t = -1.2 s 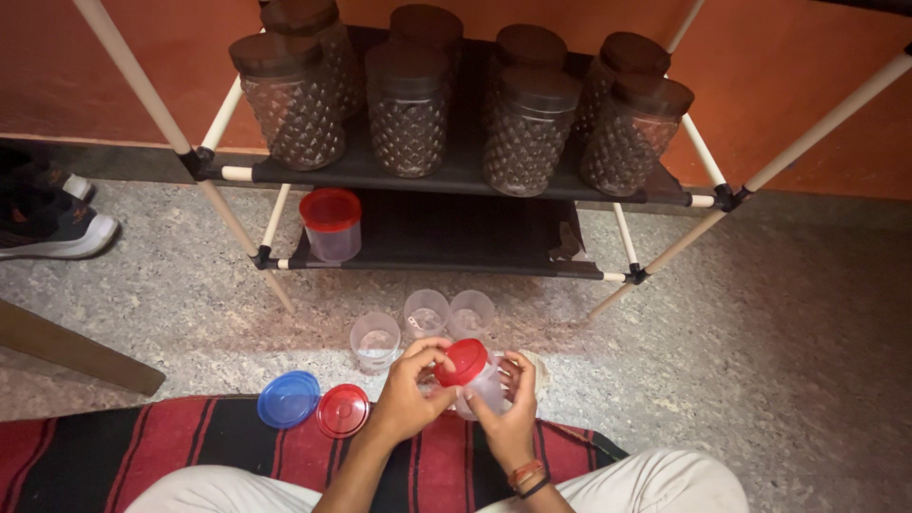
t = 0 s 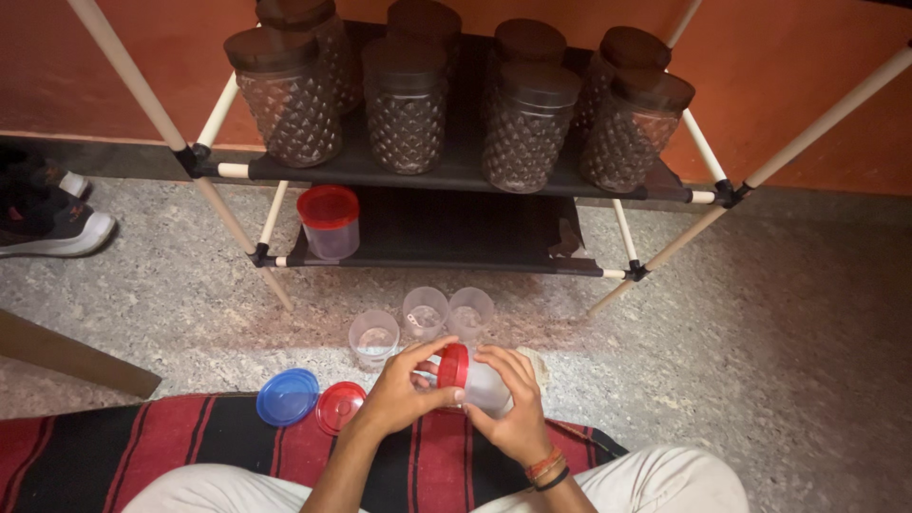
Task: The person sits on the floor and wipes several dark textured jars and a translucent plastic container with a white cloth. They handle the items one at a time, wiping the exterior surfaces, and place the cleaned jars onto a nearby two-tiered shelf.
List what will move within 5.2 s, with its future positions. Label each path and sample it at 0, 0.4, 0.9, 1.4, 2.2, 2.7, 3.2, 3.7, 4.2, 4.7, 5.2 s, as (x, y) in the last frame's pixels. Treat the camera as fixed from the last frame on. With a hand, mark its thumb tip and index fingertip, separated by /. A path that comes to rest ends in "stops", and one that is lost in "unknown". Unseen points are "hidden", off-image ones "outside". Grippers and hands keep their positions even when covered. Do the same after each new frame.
left hand: (460, 399)/(458, 338) (460, 395)/(457, 342) (461, 397)/(457, 341) (457, 369)/(443, 348) (447, 394)/(450, 340) (445, 361)/(447, 373) (450, 406)/(450, 337) (444, 361)/(447, 375) (450, 405)/(451, 340) (438, 355)/(437, 391) (446, 366)/(446, 377)

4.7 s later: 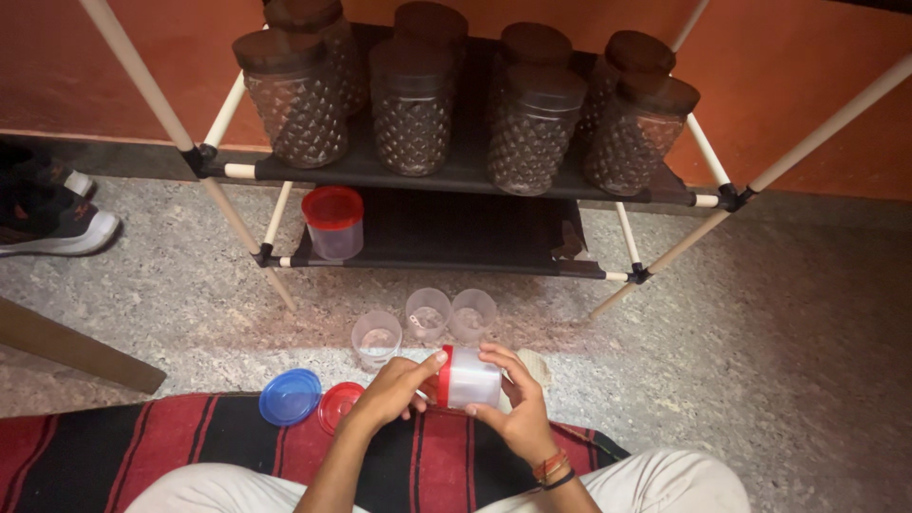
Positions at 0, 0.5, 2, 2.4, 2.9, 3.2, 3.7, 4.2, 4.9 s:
translucent plastic container with red lid: (469, 379) (471, 376) (484, 384) (458, 374) (455, 373) (463, 384) (464, 374) (479, 401) (475, 398)
white cloth: (536, 368) (536, 368) (536, 368) (536, 368) (510, 381) (507, 389) (481, 390) (506, 396) (500, 392)
left hand: (440, 355)/(438, 391) (448, 366)/(448, 377) (480, 412)/(466, 355) (461, 380)/(428, 311) (457, 380)/(425, 319) (467, 393)/(446, 334) (470, 382)/(443, 331) (480, 392)/(479, 366) (479, 388)/(468, 353)
right hand: (467, 412)/(477, 358) (469, 408)/(482, 356) (517, 380)/(505, 361) (523, 358)/(546, 339) (503, 394)/(507, 387) (522, 384)/(515, 378) (491, 400)/(486, 377) (513, 377)/(486, 357) (500, 381)/(491, 350)

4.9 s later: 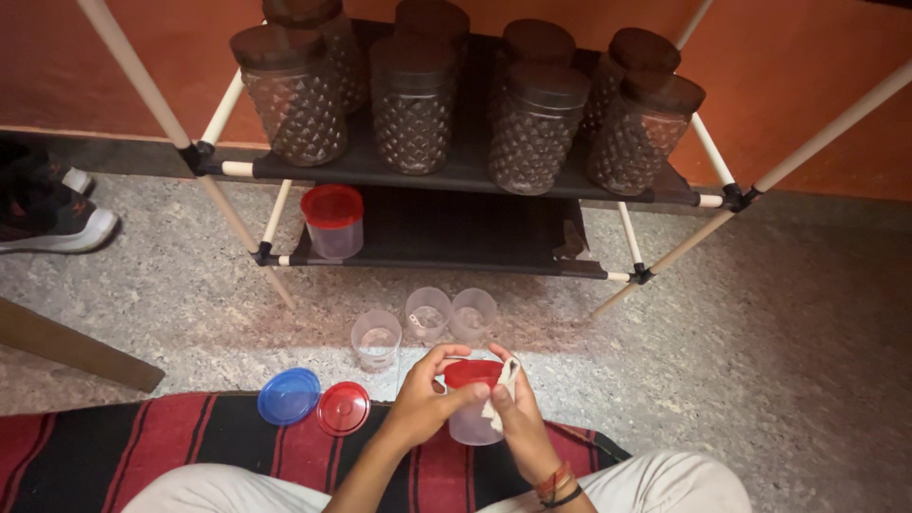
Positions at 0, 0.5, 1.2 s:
white cloth: (502, 395) (506, 403) (500, 424)
left hand: (480, 390)/(469, 355) (472, 378)/(464, 352) (467, 377)/(464, 350)
right hand: (501, 383)/(492, 351) (507, 384)/(489, 354) (507, 380)/(476, 371)

